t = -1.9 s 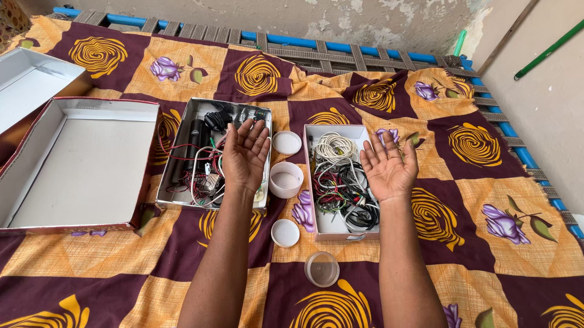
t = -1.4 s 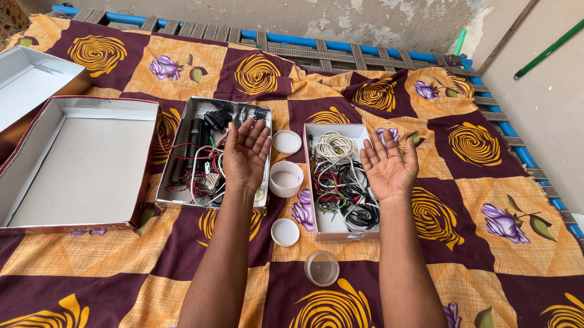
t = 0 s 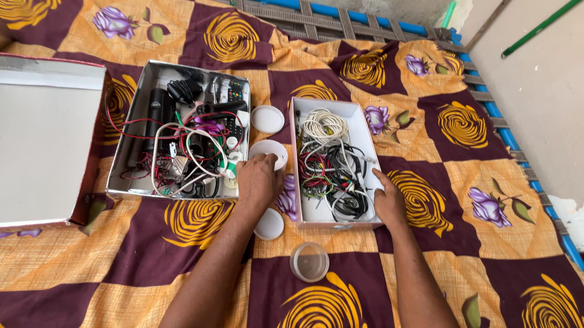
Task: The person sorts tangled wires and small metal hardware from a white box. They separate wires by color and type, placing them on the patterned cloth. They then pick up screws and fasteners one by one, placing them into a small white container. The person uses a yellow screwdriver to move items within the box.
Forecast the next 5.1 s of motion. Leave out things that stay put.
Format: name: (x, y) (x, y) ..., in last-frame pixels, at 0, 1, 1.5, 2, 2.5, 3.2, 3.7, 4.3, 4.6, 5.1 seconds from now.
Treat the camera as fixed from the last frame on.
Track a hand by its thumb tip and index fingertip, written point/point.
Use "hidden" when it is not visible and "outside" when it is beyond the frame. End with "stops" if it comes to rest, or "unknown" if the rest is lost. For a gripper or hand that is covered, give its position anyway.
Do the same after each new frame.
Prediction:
coiled white cable bundle with grey lead: (323, 126) (323, 120) (343, 102) (382, 82) (533, 47) (451, 160) (436, 152) stops
black cable with red and green plugs: (342, 162) (342, 162) (342, 162) (342, 162) (342, 162) (342, 162) (342, 162) (339, 151) (367, 133) (399, 135)
left hand: (280, 170)/(274, 164) (304, 165)/(294, 161) (299, 164)/(296, 156) stops
right hand: (378, 188)/(374, 167) (337, 142)/(339, 126) (363, 114)/(361, 111) (415, 88)/(409, 86) (563, 63)/(567, 63) (454, 162)/(472, 144) (359, 166)/(362, 150) (343, 173)/(347, 169) (384, 146)/(380, 141) (417, 150)/(410, 145)

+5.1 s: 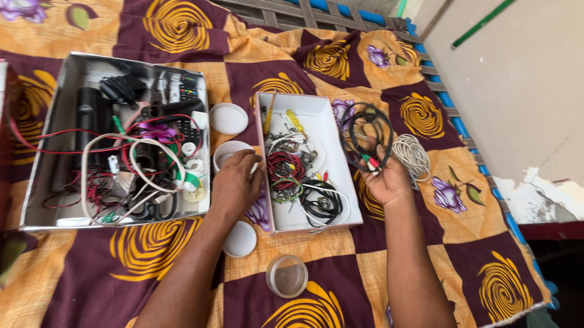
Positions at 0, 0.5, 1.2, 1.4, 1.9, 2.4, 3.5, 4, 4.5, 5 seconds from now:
black cable with red and green plugs: (369, 135) (424, 157) (415, 150) (419, 159) stops
coil of red and black wire: (284, 168) (284, 168) (284, 168) (284, 168) (282, 166) (318, 155) (427, 152) stops
short white cable: (336, 193) (336, 193) (336, 193) (336, 193) (336, 193) (336, 193) (336, 193) (336, 193) (304, 187) (302, 160)
right hand: (382, 146)/(374, 140) (426, 171)/(424, 161) (403, 152)/(411, 138) (334, 166)/(331, 156) (303, 183)/(296, 172) (333, 143)/(327, 148) (425, 165)/(430, 152) (328, 183)/(324, 168) (323, 189)/(320, 173) (334, 164)/(334, 158)

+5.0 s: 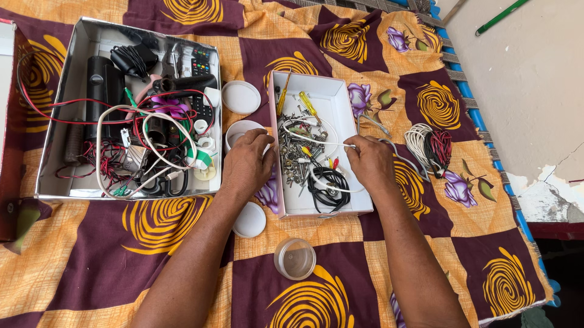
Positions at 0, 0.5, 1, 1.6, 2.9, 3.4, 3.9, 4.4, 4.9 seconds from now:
short white cable: (319, 142) (312, 155) (316, 162) (408, 110) (465, 71) (531, 60) (450, 129) stops
black RCA cable with yellow and red plugs: (328, 188) (328, 188) (328, 188) (328, 188) (328, 188) (328, 188) (328, 188) (328, 188) (317, 164)
left hand: (271, 151)/(271, 141) (271, 150)/(270, 140) (273, 149)/(272, 138) (309, 173)/(302, 141) (289, 149)/(287, 135) (289, 147)/(286, 136) (289, 147)/(287, 136) (284, 147)/(282, 136) (280, 146)/(278, 135)
right hand: (347, 150)/(348, 144) (333, 179)/(334, 162) (335, 164)/(335, 161) (410, 97)/(407, 83) (417, 78)/(415, 71) (534, 86)/(540, 71) (457, 168)/(457, 149) (359, 151)/(356, 141) (322, 157)/(322, 142)

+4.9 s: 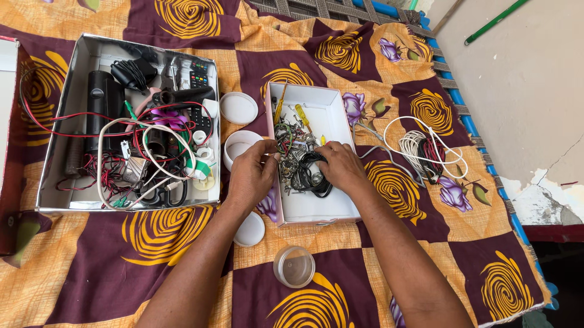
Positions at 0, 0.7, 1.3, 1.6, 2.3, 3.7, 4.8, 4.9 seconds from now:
black RCA cable with yellow and red plugs: (313, 172) (365, 155) (440, 161) (432, 155) (433, 163) stops
thin green wire: hidden (289, 134) (289, 134) (289, 134) (364, 133) hidden (441, 157) (441, 157)
short red and black wire piece: hidden hidden hidden hidden hidden (300, 206) (286, 200) (296, 203)
left hand: (276, 154)/(274, 144) (277, 153)/(275, 143) (276, 153)/(274, 144) (273, 155)/(271, 145) (269, 152)/(267, 141) (265, 150)/(262, 139) stops
right hand: (318, 165)/(318, 150) (383, 154)/(381, 147) (454, 161)/(462, 168) (424, 146)/(453, 132) (365, 143)/(371, 131) (381, 135)/(381, 133) (288, 203)/(287, 194) (294, 202)/(291, 191)

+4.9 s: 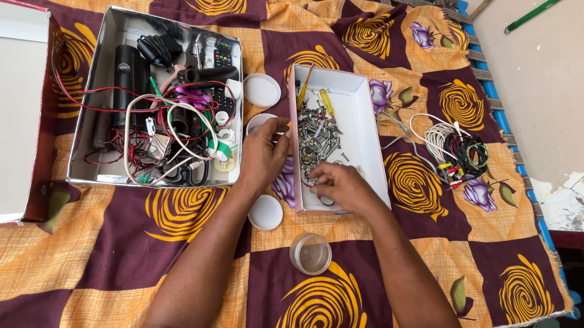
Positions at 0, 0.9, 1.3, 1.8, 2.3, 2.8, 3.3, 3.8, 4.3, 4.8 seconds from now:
short red and black wire piece: (317, 191) (466, 158) hidden hidden hidden hidden hidden hidden hidden hidden
left hand: (288, 133)/(288, 125) (287, 135)/(285, 125) (288, 137)/(286, 125) (285, 135)/(284, 124) (287, 136)/(287, 124) (286, 137)/(284, 127) (285, 137)/(283, 127) (285, 138)/(285, 130) (287, 146)/(289, 137) (164, 96)/(151, 75)
right hand: (314, 191)/(311, 179) (470, 162)/(470, 153) (338, 117)/(336, 110) (335, 113)/(337, 111) (478, 163)/(483, 160) (380, 149)/(382, 142) (362, 170)/(359, 163) (353, 172)/(355, 164) (333, 110)/(338, 99) (321, 116)/(325, 104)

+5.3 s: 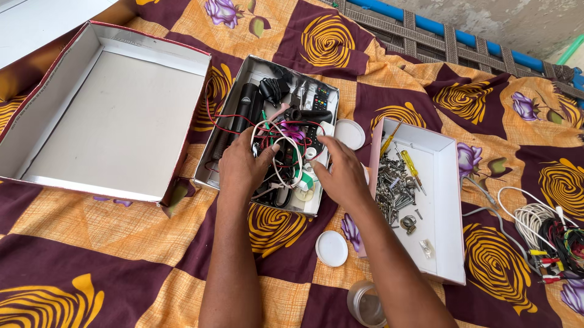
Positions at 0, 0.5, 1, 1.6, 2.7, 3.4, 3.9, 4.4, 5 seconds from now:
small white box with pink sides: (415, 200) (415, 200) (416, 195) (409, 179) (409, 194) (415, 197) stops
looped white cord tangled with red wire: (277, 155) (285, 149) (289, 152) (295, 154) (297, 146) (338, 155) (346, 147) (315, 142) (315, 142)
left hand: (276, 149)/(255, 131) (280, 157)/(267, 125) (277, 153)/(271, 139) (281, 154)/(279, 137) (287, 137)/(283, 129) (332, 147)/(337, 134) (326, 162)/(320, 131) (301, 139)/(268, 105) (349, 173)/(354, 158)
right hand: (315, 165)/(324, 137) (304, 158)/(305, 140) (397, 246)/(406, 224) (398, 248)/(403, 243) (400, 249)/(404, 233) (329, 157)/(325, 147) (339, 159)/(344, 141) (441, 229)/(450, 210) (444, 228)/(450, 205)

